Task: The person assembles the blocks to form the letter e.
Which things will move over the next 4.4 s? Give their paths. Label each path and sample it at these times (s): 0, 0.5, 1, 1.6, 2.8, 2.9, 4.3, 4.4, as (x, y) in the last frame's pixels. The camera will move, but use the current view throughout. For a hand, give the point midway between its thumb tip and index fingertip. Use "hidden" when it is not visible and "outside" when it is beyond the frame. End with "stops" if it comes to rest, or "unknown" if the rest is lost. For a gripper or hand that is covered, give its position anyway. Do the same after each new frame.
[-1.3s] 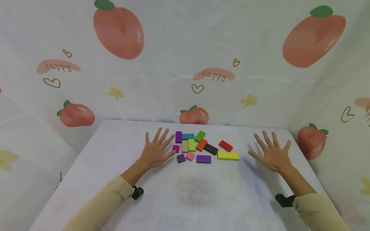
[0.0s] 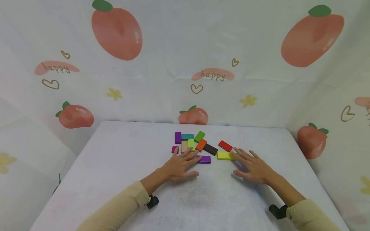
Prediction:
purple rectangular block: (204, 159) hidden hidden hidden hidden hidden (206, 181) (206, 181)
long yellow block: (228, 156) (228, 156) (228, 164) (228, 172) (225, 181) stops
right hand: (231, 164) (231, 169) (231, 178) (232, 188) (230, 198) (230, 199) (232, 197) (232, 196)

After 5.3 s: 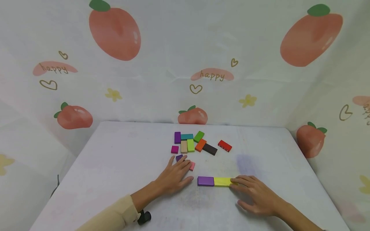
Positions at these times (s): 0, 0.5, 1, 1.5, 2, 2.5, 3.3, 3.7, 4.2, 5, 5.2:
small pink square block: (191, 166) (191, 175) (193, 181) stops
left hand: (191, 173) (189, 183) (191, 190) (193, 191) (193, 191) (193, 188) (211, 156) (217, 153) (223, 153) (226, 157) (225, 160)

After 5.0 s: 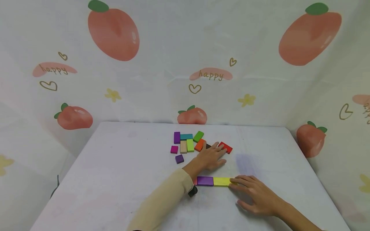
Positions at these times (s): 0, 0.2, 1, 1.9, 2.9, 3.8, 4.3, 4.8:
red rectangular block: (226, 148) (226, 151) hidden hidden hidden (233, 169) stops

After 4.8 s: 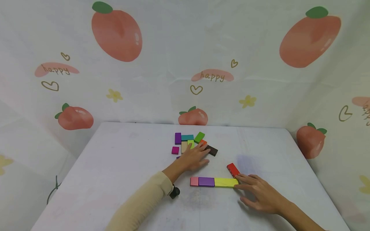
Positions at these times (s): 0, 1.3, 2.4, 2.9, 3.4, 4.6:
dark brown block: (212, 151) hidden (222, 159) stops
orange rectangular block: (203, 143) (203, 143) (203, 143) (203, 145) (206, 149) (208, 155)

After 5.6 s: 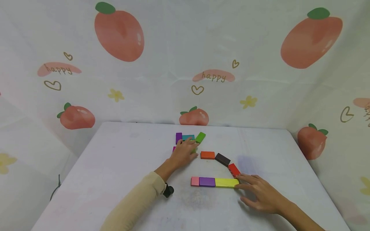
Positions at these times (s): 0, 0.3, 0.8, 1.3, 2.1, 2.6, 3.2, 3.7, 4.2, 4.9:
light lime green block: (194, 150) (193, 147) (194, 149) (196, 154) (195, 162) stops
left hand: (197, 150) (194, 149) (193, 151) (194, 157) (192, 166) (192, 165) unknown

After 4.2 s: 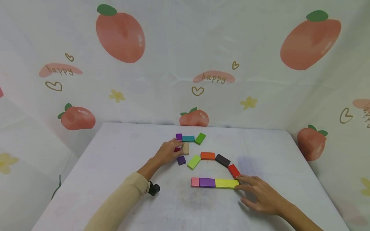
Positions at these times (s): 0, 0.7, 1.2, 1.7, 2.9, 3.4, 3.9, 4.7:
natural wood block: (186, 149) (185, 149) (185, 149) (186, 150) (184, 160) (185, 173) (185, 176) (187, 176)
left hand: (182, 149) (186, 150) (187, 149) (185, 149) (183, 158) (184, 171) (184, 179) (184, 180)

